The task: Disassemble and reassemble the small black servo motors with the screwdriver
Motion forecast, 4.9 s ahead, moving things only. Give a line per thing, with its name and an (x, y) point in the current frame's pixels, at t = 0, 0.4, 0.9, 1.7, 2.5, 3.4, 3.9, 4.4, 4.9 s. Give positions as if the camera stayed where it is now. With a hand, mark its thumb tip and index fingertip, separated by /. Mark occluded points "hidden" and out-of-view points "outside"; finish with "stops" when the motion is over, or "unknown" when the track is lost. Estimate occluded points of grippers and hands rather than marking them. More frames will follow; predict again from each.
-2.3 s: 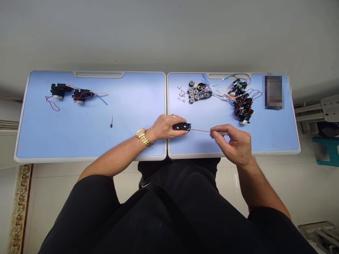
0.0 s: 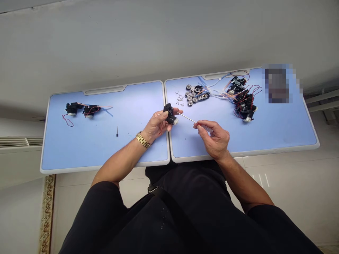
small black servo motor: (170, 114) (170, 115) (171, 115) (173, 116) (181, 126) stops
red-handled screwdriver: (196, 123) (196, 123) (195, 125) (196, 123) (216, 131) (202, 132) (199, 132) (194, 132) (193, 132)
left hand: (169, 112)/(179, 112) (170, 113)/(180, 112) (170, 114)/(179, 111) (173, 115)/(181, 112) (183, 129)/(185, 120) (183, 131)/(186, 123) stops
right hand: (198, 127)/(197, 123) (199, 128)/(197, 123) (199, 130)/(192, 127) (199, 127)/(196, 123) (219, 134)/(215, 133) (206, 135)/(201, 136) (203, 136)/(200, 138) (197, 136)/(203, 141) (196, 135)/(201, 140)

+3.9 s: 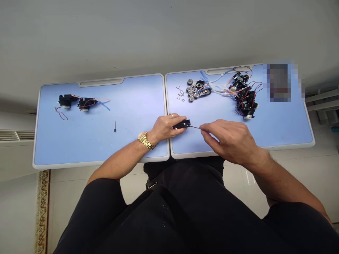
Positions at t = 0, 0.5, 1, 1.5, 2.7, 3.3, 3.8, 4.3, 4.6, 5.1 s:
red-handled screwdriver: (201, 128) (196, 128) (195, 128) (195, 125) (194, 125) (192, 125) (192, 124) (193, 124) stops
right hand: (204, 132)/(202, 134) (199, 132)/(204, 138) (198, 132)/(203, 136) (198, 127)/(201, 130) (199, 128)/(202, 134) (196, 128)/(200, 131) (195, 127)/(201, 131) (196, 128)/(202, 130) (194, 124)/(204, 125) (194, 127)/(202, 127)

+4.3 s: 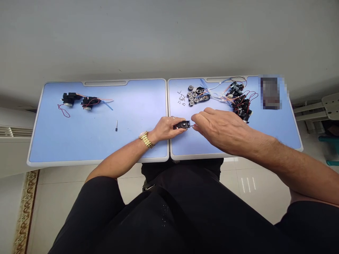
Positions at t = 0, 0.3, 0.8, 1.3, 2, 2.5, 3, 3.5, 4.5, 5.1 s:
right hand: (196, 129)/(202, 132) (194, 126)/(204, 127) (194, 128)/(202, 129) (197, 124)/(203, 126) (194, 127)/(204, 128) (195, 125)/(205, 126) (195, 126)/(202, 128) (197, 124)/(202, 126) (198, 125)/(207, 125) (199, 124)/(209, 122)

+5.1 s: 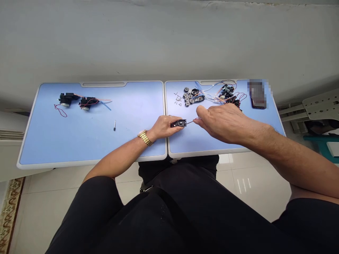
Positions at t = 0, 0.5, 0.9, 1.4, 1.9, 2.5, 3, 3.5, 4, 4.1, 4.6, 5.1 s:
right hand: (195, 121)/(204, 120) (192, 121)/(203, 121) (193, 119)/(198, 120) (193, 120)/(200, 120) (190, 120)/(199, 119) (188, 122)/(199, 124) (189, 125)/(201, 128) (196, 126)/(201, 129) (194, 124)/(202, 127) (196, 126)/(202, 129) (190, 126)/(203, 128) (189, 128)/(202, 130)

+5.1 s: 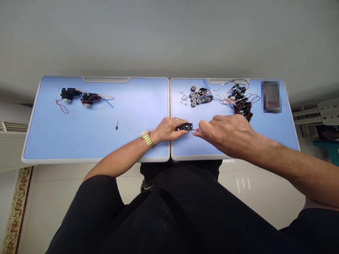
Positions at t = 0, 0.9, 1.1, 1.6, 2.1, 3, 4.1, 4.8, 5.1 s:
red-handled screwdriver: (198, 130) (200, 130) (200, 131) (200, 132) (201, 131) (204, 112) (208, 116) (210, 120) (210, 121)
right hand: (196, 133)/(209, 135) (200, 132)/(210, 135) (204, 133)/(210, 138) (199, 136)/(213, 140) (202, 134)/(218, 141) (205, 113)/(205, 115) (211, 116)/(209, 119) (211, 122)/(211, 123) (212, 123)/(212, 124)

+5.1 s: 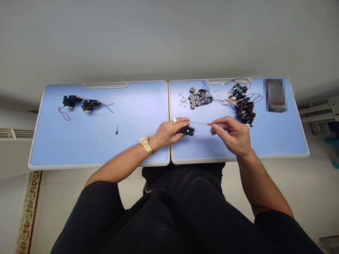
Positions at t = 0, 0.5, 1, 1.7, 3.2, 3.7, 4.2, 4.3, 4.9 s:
red-handled screwdriver: (210, 124) (210, 125) (210, 126) (205, 121) (209, 126) (208, 126) (205, 128) (203, 128) (200, 130)
left hand: (183, 132)/(190, 125) (183, 133)/(190, 126) (185, 134)/(191, 128) (185, 136)/(191, 130) (182, 132)/(188, 130) (182, 132)/(188, 130) (182, 133)/(188, 130) (182, 133)/(188, 131) (185, 135)/(187, 133)
right hand: (212, 126)/(212, 127) (212, 128)/(211, 127) (215, 129)/(207, 129) (208, 122)/(204, 122) (213, 128)/(209, 128) (212, 128)/(207, 128) (209, 130)/(205, 130) (208, 132)/(204, 132) (196, 132)/(209, 136)

